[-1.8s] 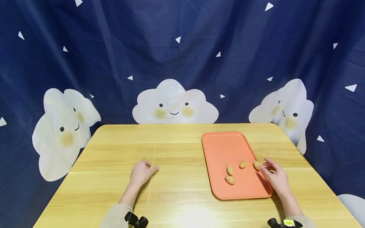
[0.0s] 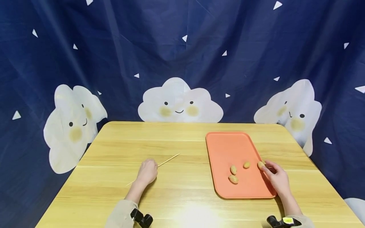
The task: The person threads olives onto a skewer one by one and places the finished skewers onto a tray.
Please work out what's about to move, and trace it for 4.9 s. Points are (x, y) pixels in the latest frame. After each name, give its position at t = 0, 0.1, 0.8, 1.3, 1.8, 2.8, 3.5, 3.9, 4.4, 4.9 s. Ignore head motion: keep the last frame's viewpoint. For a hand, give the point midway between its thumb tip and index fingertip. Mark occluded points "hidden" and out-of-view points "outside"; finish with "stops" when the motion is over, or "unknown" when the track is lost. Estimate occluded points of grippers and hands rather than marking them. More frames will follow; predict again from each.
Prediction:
thin wooden skewer: (155, 168) (155, 168) (156, 165) (156, 165) (159, 164) (173, 164) (177, 163) (176, 164) stops
yellow-green olive: (261, 165) (261, 165) (261, 166) (262, 165) (259, 161) (235, 161) (223, 163) (222, 165) (221, 168) (220, 167)
left hand: (155, 169) (155, 168) (156, 166) (155, 166) (160, 164) (175, 166) (178, 166) stops
right hand: (263, 164) (263, 165) (260, 166) (262, 165) (257, 161) (234, 162) (222, 164) (222, 166) (220, 169) (219, 169)

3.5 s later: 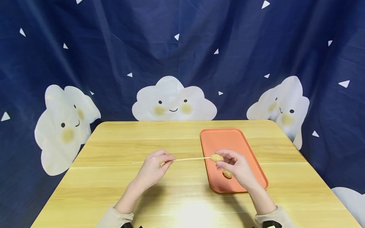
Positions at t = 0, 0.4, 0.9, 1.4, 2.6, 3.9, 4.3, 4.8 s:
thin wooden skewer: (172, 160) (171, 161) (172, 163) (173, 163) (176, 164) (178, 164) (180, 164) (181, 164)
left hand: (173, 162) (172, 163) (173, 165) (174, 165) (178, 166) (179, 165) stops

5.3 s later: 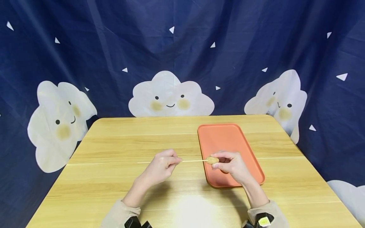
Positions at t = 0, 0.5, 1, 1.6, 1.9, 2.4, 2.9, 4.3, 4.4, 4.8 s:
thin wooden skewer: (178, 161) (179, 161) (179, 163) (181, 163) (182, 163) (185, 162) (188, 161) stops
yellow-green olive: (213, 161) (213, 160) (212, 161) (220, 160) (221, 161) (225, 162) (227, 159) (223, 159) stops
left hand: (179, 163) (179, 163) (181, 165) (172, 165) (170, 165) (169, 164) stops
right hand: (211, 162) (210, 162) (210, 163) (218, 162) (220, 162) (224, 162) (226, 160) (222, 160) stops

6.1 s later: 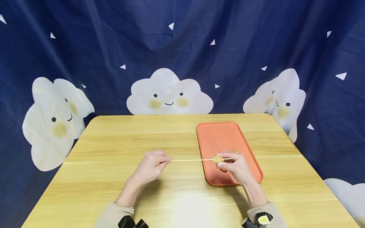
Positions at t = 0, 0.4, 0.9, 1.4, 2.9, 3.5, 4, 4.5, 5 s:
thin wooden skewer: (190, 160) (191, 160) (191, 158) (193, 157) (195, 157) (195, 159) (198, 159) stops
yellow-green olive: (217, 160) (214, 160) (211, 158) (211, 158) (207, 158) (205, 159) (205, 159) stops
left hand: (170, 162) (171, 162) (171, 161) (173, 160) (177, 160) (179, 161) (182, 162) (183, 162) (185, 163)
right hand: (216, 161) (213, 161) (210, 160) (210, 159) (206, 159) (205, 160) (204, 160) (203, 161) (201, 162)

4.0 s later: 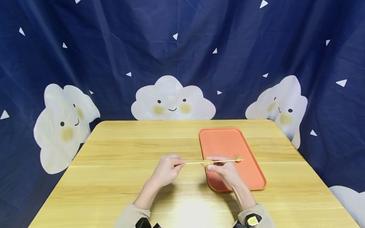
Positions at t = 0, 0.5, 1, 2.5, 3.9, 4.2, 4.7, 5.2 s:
thin wooden skewer: (200, 163) (201, 163) (202, 164) (203, 165) (197, 167) stops
yellow-green olive: (207, 163) (206, 164) (205, 164) (204, 166) (195, 169) stops
left hand: (185, 165) (186, 166) (187, 167) (188, 169) (179, 171) stops
right hand: (206, 164) (205, 165) (204, 165) (202, 167) (243, 154) (245, 155) (238, 158) (237, 160)

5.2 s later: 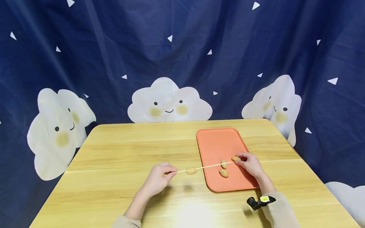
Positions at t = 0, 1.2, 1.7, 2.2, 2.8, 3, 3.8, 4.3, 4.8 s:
thin wooden skewer: (193, 169) (184, 161) (183, 162) (183, 163) (182, 163) (182, 164) (185, 163) stops
yellow-green olive: (191, 171) (181, 164) (180, 165) (179, 165) (179, 166) (179, 166) (181, 165) stops
yellow-green olive: (236, 159) (229, 152) (227, 151) (225, 151) (224, 154) (223, 156) (221, 154) (220, 155) (218, 157)
left hand: (176, 174) (164, 169) (163, 169) (164, 169) (163, 170) (163, 170) (166, 168) stops
right hand: (235, 159) (228, 153) (225, 152) (222, 152) (222, 155) (221, 157) (220, 157) (220, 157) (217, 158)

